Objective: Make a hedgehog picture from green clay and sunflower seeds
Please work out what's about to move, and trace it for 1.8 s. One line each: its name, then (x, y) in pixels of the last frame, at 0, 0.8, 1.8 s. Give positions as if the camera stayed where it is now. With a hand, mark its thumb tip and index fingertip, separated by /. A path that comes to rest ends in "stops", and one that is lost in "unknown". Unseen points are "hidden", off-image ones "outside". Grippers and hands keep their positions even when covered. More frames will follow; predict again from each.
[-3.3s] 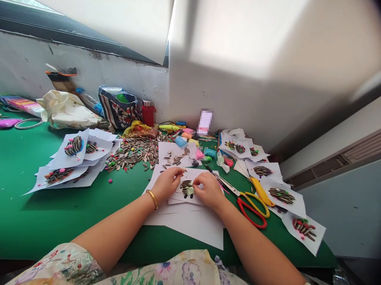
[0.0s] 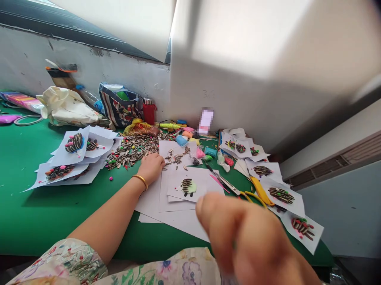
left hand: (163, 163)/(163, 165) (186, 179)/(186, 181) (179, 176)/(184, 176)
right hand: (223, 225)/(218, 218) (193, 182)/(192, 184) (191, 185)/(191, 187)

